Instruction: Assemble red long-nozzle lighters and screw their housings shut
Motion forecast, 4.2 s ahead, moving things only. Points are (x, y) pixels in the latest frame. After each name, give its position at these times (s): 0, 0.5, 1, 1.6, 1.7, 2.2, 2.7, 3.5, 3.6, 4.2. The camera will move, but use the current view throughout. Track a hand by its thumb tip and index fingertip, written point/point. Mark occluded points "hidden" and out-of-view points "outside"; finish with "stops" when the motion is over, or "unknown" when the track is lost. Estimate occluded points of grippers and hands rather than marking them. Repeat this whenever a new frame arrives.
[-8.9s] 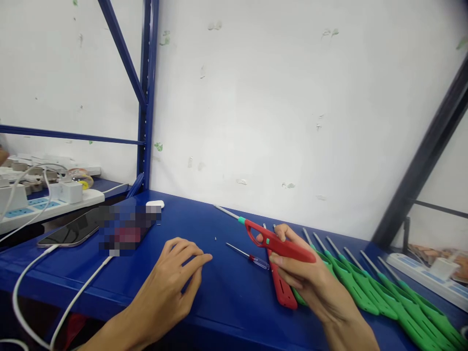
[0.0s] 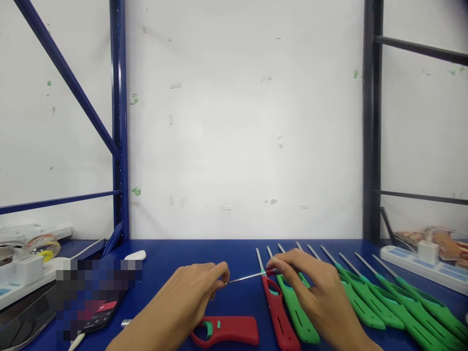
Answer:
small screwdriver with clear purple and red handle: (263, 273) (264, 274) (262, 275) (262, 268) (263, 267) (265, 263) (270, 263) (254, 279) (247, 297) (244, 300)
left hand: (217, 283)/(223, 293) (224, 282)/(225, 296) (226, 282)/(226, 297) (229, 279)/(231, 291) (229, 279)/(232, 290) (228, 281)/(235, 283) (215, 271)/(213, 280) (151, 273)/(147, 272) (147, 275)/(142, 275) (147, 279)/(141, 279)
right hand: (276, 260)/(271, 271) (276, 262)/(270, 272) (272, 270)/(267, 268) (259, 269)/(265, 240) (261, 267)/(267, 239) (262, 263)/(270, 237) (269, 263)/(273, 232) (253, 286)/(238, 263) (247, 303)/(231, 292) (245, 305)/(230, 302)

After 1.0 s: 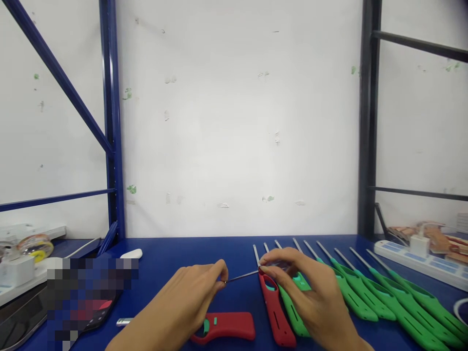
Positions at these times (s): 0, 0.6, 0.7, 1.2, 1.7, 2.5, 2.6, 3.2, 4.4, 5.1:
small screwdriver with clear purple and red handle: (258, 272) (258, 264) (260, 264) (261, 259) (266, 260) (250, 276) (244, 293) (240, 297) stops
left hand: (223, 279)/(222, 294) (226, 276)/(228, 288) (225, 276)/(229, 287) (225, 278)/(231, 280) (212, 268)/(210, 277) (148, 271)/(143, 270) (143, 274)/(138, 273) (144, 277)/(138, 278) (148, 282)/(144, 280) (142, 280)/(138, 276)
right hand: (267, 266)/(263, 265) (256, 265)/(261, 236) (257, 264)/(263, 236) (258, 260)/(266, 233) (265, 259)/(270, 229) (249, 282)/(235, 260) (244, 299)/(227, 289) (242, 302)/(227, 299) (239, 302)/(224, 302) (238, 302)/(223, 301)

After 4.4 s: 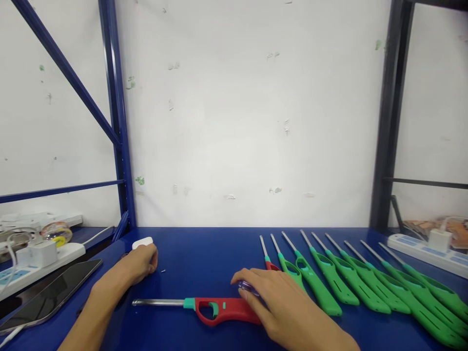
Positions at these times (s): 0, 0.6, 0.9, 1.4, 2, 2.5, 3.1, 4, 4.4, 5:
red long-nozzle lighter: (209, 309) (209, 309) (209, 309) (208, 309) (208, 303) (198, 328) stops
small screwdriver with clear purple and red handle: (246, 287) (246, 287) (245, 287) (246, 298) (246, 293) (242, 309) (265, 261) (268, 259) (269, 259) (261, 265)
tiny silver screw: hidden hidden hidden hidden hidden hidden (235, 257) (232, 249) (232, 247) (230, 239)
left hand: (158, 267)/(155, 265) (152, 265)/(149, 261) (154, 265)/(150, 263) (163, 259)/(158, 257) (173, 246)/(172, 253) (190, 242)/(186, 253) (237, 248)/(233, 262) (236, 238)/(233, 249) (236, 238)/(233, 248) (232, 233)/(230, 242)
right hand: (247, 290)/(232, 288) (246, 289)/(231, 287) (247, 290)/(232, 289) (241, 309)/(234, 298) (245, 323)/(245, 303) (236, 324)/(228, 310) (271, 263)/(267, 263) (278, 265)/(273, 262) (278, 266)/(275, 262) (273, 278)/(264, 277)

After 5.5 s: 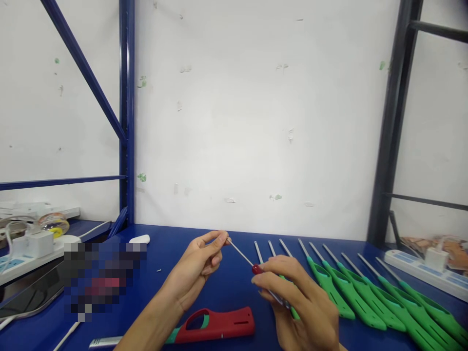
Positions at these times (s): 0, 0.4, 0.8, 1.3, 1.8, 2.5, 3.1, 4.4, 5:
small screwdriver with clear purple and red handle: (257, 269) (271, 260) (297, 266) (284, 265) (256, 274) stops
tiny silver screw: (229, 240) (234, 241) (254, 271) hidden hidden hidden hidden hidden hidden
left hand: (231, 233)/(228, 243) (237, 236)/(236, 249) (257, 272)/(255, 277) (263, 300)/(274, 282) (244, 308)/(240, 313) (249, 310)/(249, 315) (249, 292)/(253, 317) (259, 295)/(255, 311) (263, 285)/(257, 285)
right hand: (271, 285)/(255, 282) (283, 271)/(275, 265) (308, 259)/(308, 249) (290, 255)/(291, 236) (254, 268)/(246, 255) (258, 262)/(244, 246) (258, 265)/(243, 252) (254, 266)/(245, 254) (260, 264)/(254, 268)

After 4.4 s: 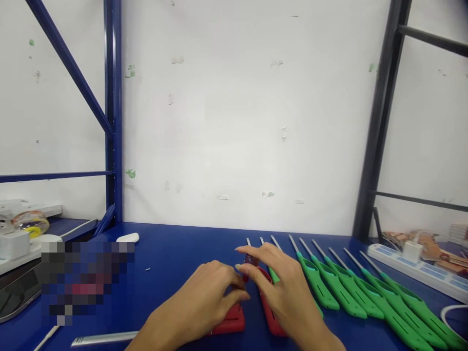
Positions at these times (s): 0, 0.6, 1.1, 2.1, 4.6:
left hand: (249, 291)/(245, 307) (253, 281)/(247, 282) (249, 274)/(255, 279) (244, 269)/(250, 275) unknown
right hand: (245, 262)/(235, 251) (250, 260)/(244, 265) (253, 260)/(253, 271) (248, 259)/(244, 263) (246, 254)/(257, 264)

